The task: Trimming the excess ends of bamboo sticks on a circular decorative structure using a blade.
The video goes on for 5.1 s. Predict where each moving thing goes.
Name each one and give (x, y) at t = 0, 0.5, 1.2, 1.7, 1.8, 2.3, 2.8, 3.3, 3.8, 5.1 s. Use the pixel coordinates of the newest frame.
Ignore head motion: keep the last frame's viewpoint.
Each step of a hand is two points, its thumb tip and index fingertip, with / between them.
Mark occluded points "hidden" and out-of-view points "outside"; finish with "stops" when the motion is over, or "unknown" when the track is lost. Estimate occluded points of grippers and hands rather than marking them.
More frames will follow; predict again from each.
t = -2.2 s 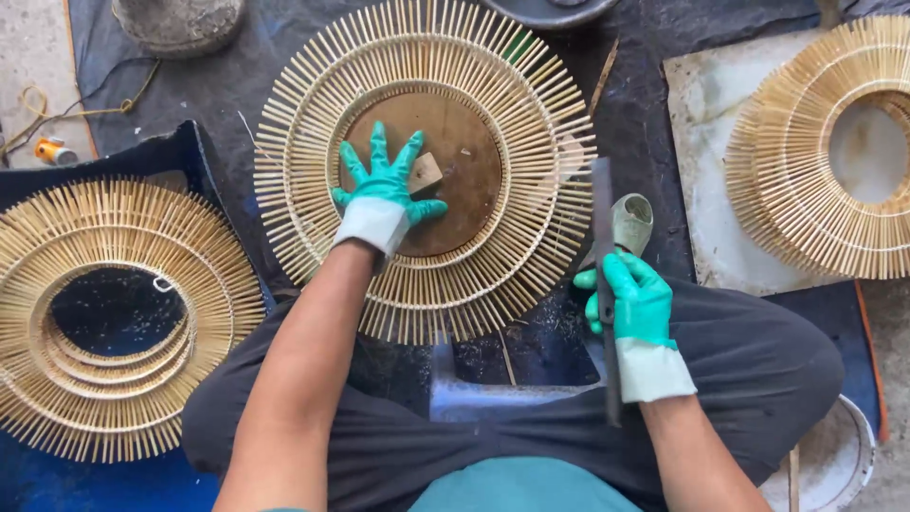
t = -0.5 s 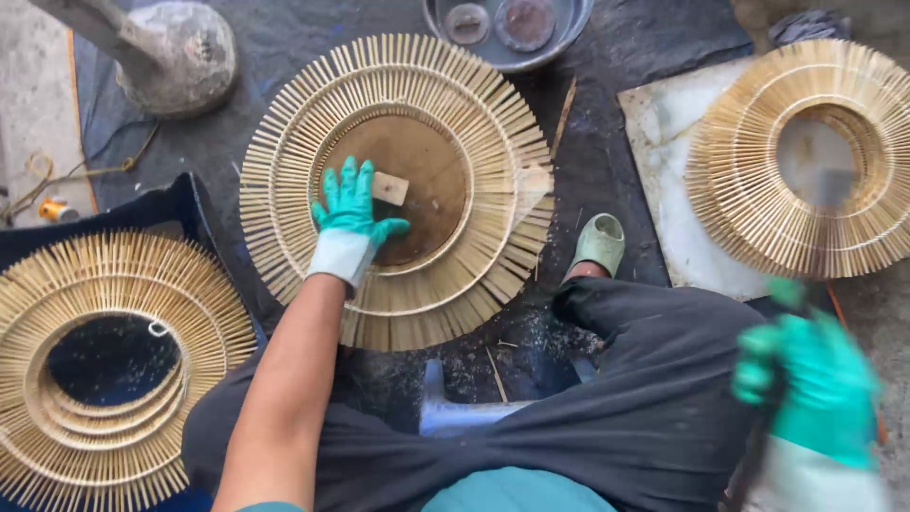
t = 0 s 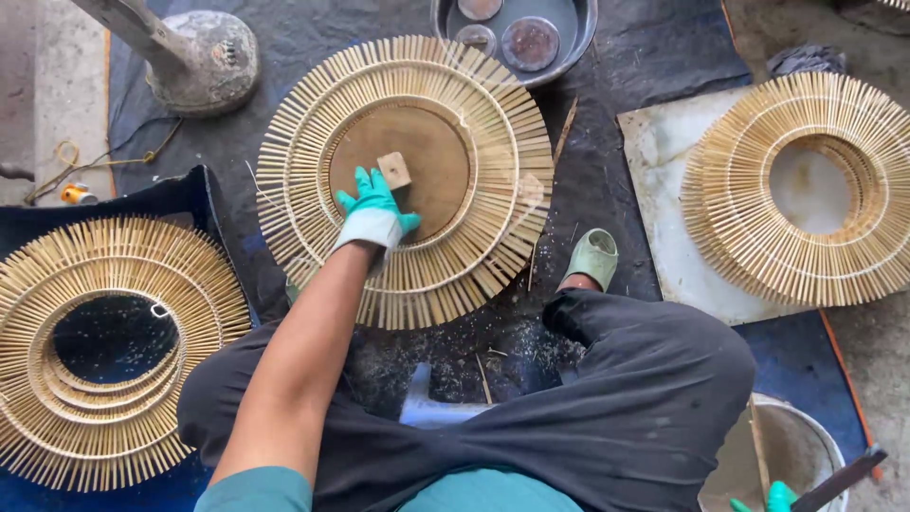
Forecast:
circular bamboo-spoke frame on wooden disc: (401, 174) (420, 169) (427, 174) (430, 181) (431, 185) (430, 191) (426, 198) (417, 204) (409, 208) (404, 206)
long dark metal blade: (797, 446) (865, 503) (629, 163) (663, 154) (655, 159) (650, 164) (626, 184) (615, 189) (617, 303) (655, 199)
thin loose bamboo stick: (759, 452) (678, 317) (611, 204) (626, 194) (627, 200) (619, 207) (604, 218) (597, 224) (519, 260) (598, 215)
left hand: (422, 219)/(373, 168) (422, 222)/(388, 168) (425, 240)/(391, 178) (421, 241)/(400, 182) (429, 245)/(398, 181) (418, 252)/(401, 184) (419, 260)/(395, 189) (413, 262)/(386, 195) (413, 268)/(378, 204) (408, 268)/(370, 202)

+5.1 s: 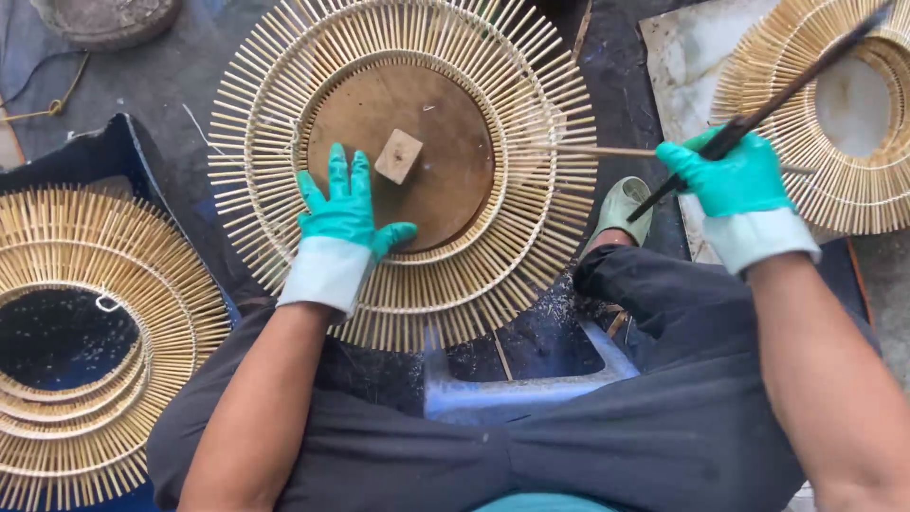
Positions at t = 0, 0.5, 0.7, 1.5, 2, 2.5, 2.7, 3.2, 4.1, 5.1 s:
circular bamboo-spoke frame on wooden disc: (401, 158) (393, 154) (391, 153) (391, 146) (379, 145) (381, 138) (381, 133) (380, 127) (386, 137) (389, 109)
long dark metal blade: (739, 128) (709, 129) (716, 189) (701, 217) (717, 89) (688, 83) (701, 61) (680, 81) (603, 298) (682, 78)
thin loose bamboo stick: (661, 155) (638, 164) (631, 193) (543, 232) (641, 130) (626, 122) (624, 100) (621, 96) (637, 261) (637, 111)
left hand: (414, 237)/(356, 155) (400, 236)/(354, 150) (409, 234)/(354, 152) (400, 228)/(351, 142) (405, 210)/(345, 124) (391, 211)/(348, 121) (395, 199)/(346, 114) (389, 193)/(350, 105) (383, 192)/(355, 104) (410, 181)/(358, 93)
right hand: (663, 153)/(674, 157) (642, 164)/(651, 172) (665, 167)/(657, 168) (582, 210)/(574, 203) (650, 121)/(656, 127) (633, 119)/(641, 128) (642, 91)/(650, 101) (643, 92)/(642, 106) (589, 237)/(540, 251) (642, 110)/(656, 116)

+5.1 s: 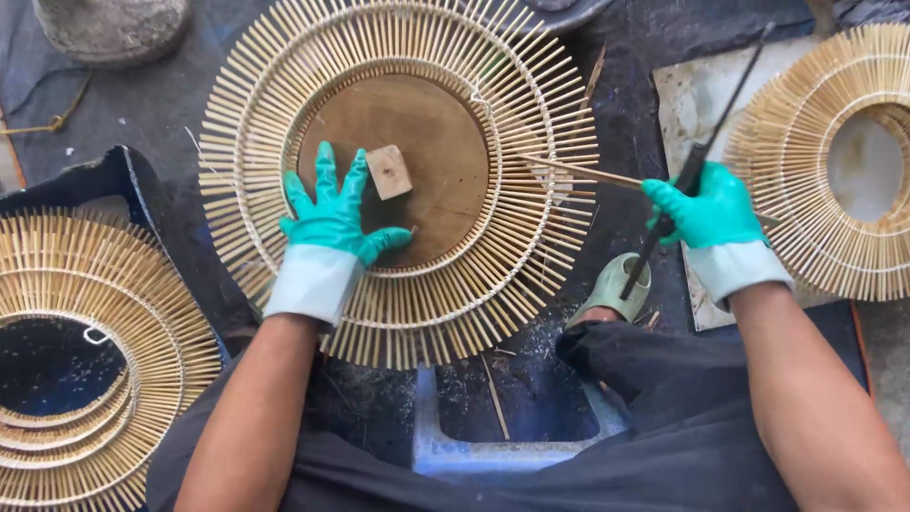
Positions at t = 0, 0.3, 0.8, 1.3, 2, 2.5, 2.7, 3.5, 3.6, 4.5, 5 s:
circular bamboo-spoke frame on wooden disc: (392, 172) (398, 172) (413, 167) (421, 167) (429, 169) (433, 175) (432, 169) (434, 189) (434, 180) (433, 202) (432, 198)
long dark metal blade: (695, 159) (675, 164) (739, 149) (710, 164) (742, 159) (706, 176) (724, 187) (634, 399) (639, 398) (638, 440) (629, 413)
thin loose bamboo stick: (647, 186) (633, 188) (682, 170) (668, 184) (694, 179) (668, 195) (681, 191) (652, 325) (665, 337) (679, 385) (649, 366)
left hand: (409, 245)/(361, 154) (406, 246)/(367, 154) (416, 241)/(379, 159) (414, 246)/(391, 154) (409, 242)/(392, 160) (433, 254)/(396, 158) (430, 253)/(396, 156) (435, 261)/(403, 159) (434, 260)/(403, 157) (427, 272)/(404, 176) (424, 286)/(401, 189)
right hand: (652, 187)/(666, 193) (636, 187)/(655, 188) (690, 172)/(706, 173) (668, 186)/(679, 184) (695, 181)/(706, 182) (672, 197)/(686, 194) (690, 205)/(697, 210) (641, 341)/(582, 341) (642, 346)/(583, 347) (642, 363)/(582, 364) (633, 359)/(576, 355)

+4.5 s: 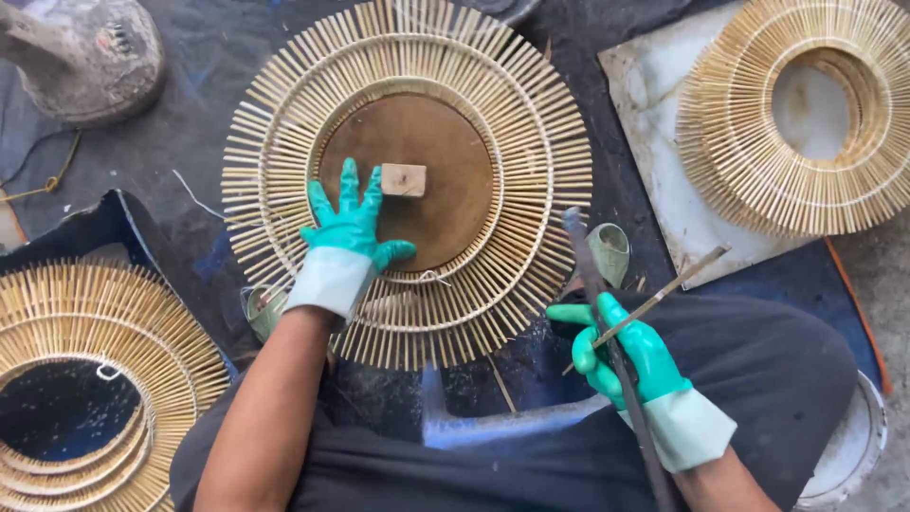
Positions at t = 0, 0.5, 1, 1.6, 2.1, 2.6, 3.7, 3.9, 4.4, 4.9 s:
circular bamboo-spoke frame on wooden disc: (405, 182) (404, 177) (403, 202) (401, 199) (398, 199) (395, 201) (386, 202) (382, 203) (379, 206) (371, 199)
long dark metal blade: (619, 363) (607, 340) (621, 350) (647, 173) (617, 377) (616, 374) (662, 247) (630, 356) (608, 375) (638, 149)
thin loose bamboo stick: (647, 306) (618, 294) (649, 303) (612, 195) (622, 276) (636, 314) (605, 243) (639, 270) (615, 289) (607, 180)
left hand: (410, 248)/(375, 162) (408, 260)/(374, 173) (386, 266)/(374, 187) (403, 280)/(368, 196) (400, 278)/(365, 193) (392, 272)/(370, 191) (392, 276)/(357, 203) (392, 275)/(354, 201) (384, 270)/(351, 196) (383, 255)/(334, 186)
right hand: (610, 291)/(560, 306) (602, 289)/(554, 299) (621, 288)/(572, 300) (617, 193)/(632, 196) (620, 305)/(570, 325) (607, 308)/(558, 330) (648, 230)/(628, 249) (630, 289)/(588, 313) (601, 305)/(559, 332) (606, 175)/(622, 175)

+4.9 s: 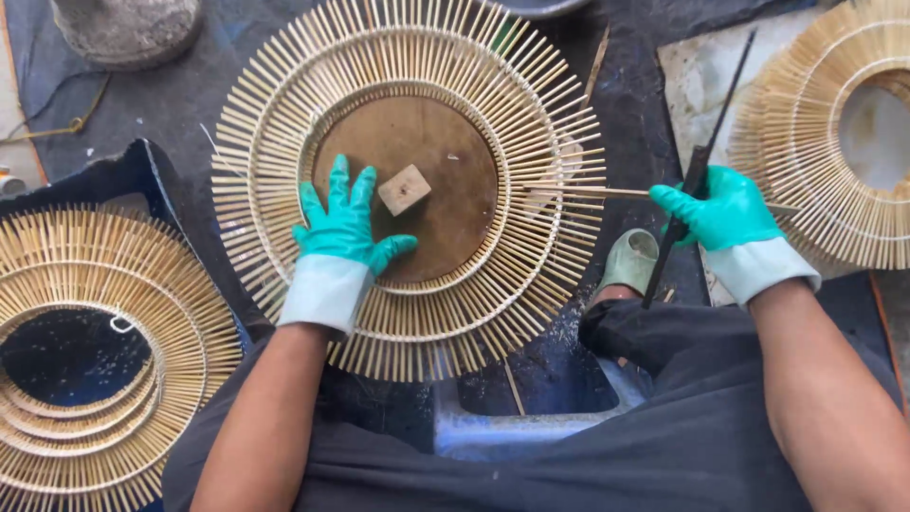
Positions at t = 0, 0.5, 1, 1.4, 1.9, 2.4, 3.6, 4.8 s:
circular bamboo-spoke frame on wooden disc: (405, 189) (403, 182) (398, 171) (393, 164) (391, 176) (389, 153) (413, 142) (423, 142)
long dark metal blade: (697, 168) (684, 161) (666, 145) (673, 157) (609, 368) (611, 345) (706, 133) (750, 276)
thin loose bamboo stick: (657, 196) (646, 187) (629, 174) (635, 177) (607, 287) (624, 278) (668, 152) (583, 260)
left hand: (411, 249)/(368, 170) (394, 244)/(366, 165) (410, 232)/(359, 151) (408, 230)/(357, 151) (405, 233)/(355, 156) (393, 222)/(362, 142) (425, 207)/(377, 131) (439, 210)/(393, 124)
right hand: (657, 191)/(673, 192) (649, 182)/(661, 184) (631, 170)/(643, 173) (651, 177)/(650, 190) (602, 314)/(554, 332) (607, 293)/(559, 321) (666, 146)/(685, 158) (621, 249)/(625, 234)

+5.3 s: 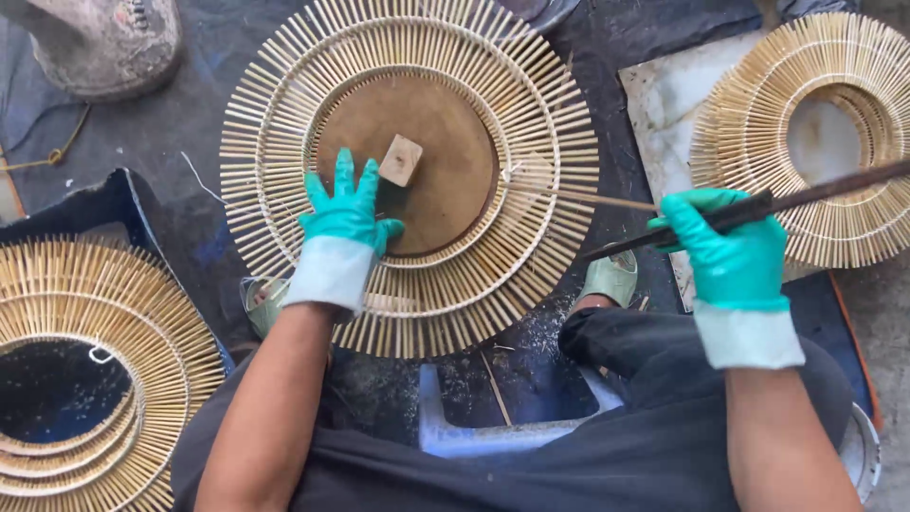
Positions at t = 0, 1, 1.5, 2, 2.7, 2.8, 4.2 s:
circular bamboo-spoke frame on wooden disc: (407, 165) (420, 179) (420, 183) (407, 177) (408, 163) (405, 172) (420, 199)
long dark metal blade: (751, 209) (713, 188) (699, 202) (597, 423) (589, 400) (593, 406) (672, 199)
thin loose bamboo stick: (633, 205) (653, 207) (643, 225) (658, 326) (628, 332) (637, 346) (634, 219)
left hand: (404, 239)/(373, 164) (408, 258)/(392, 180) (418, 262)/(392, 179) (437, 256)/(384, 186) (425, 253)/(381, 177) (425, 253)/(381, 176) (405, 269)/(367, 181)
right hand: (667, 208)/(671, 205) (657, 205)/(663, 214) (650, 221)/(657, 231) (608, 332)/(546, 338) (577, 328)/(518, 345) (576, 328)/(518, 345) (632, 213)/(649, 223)

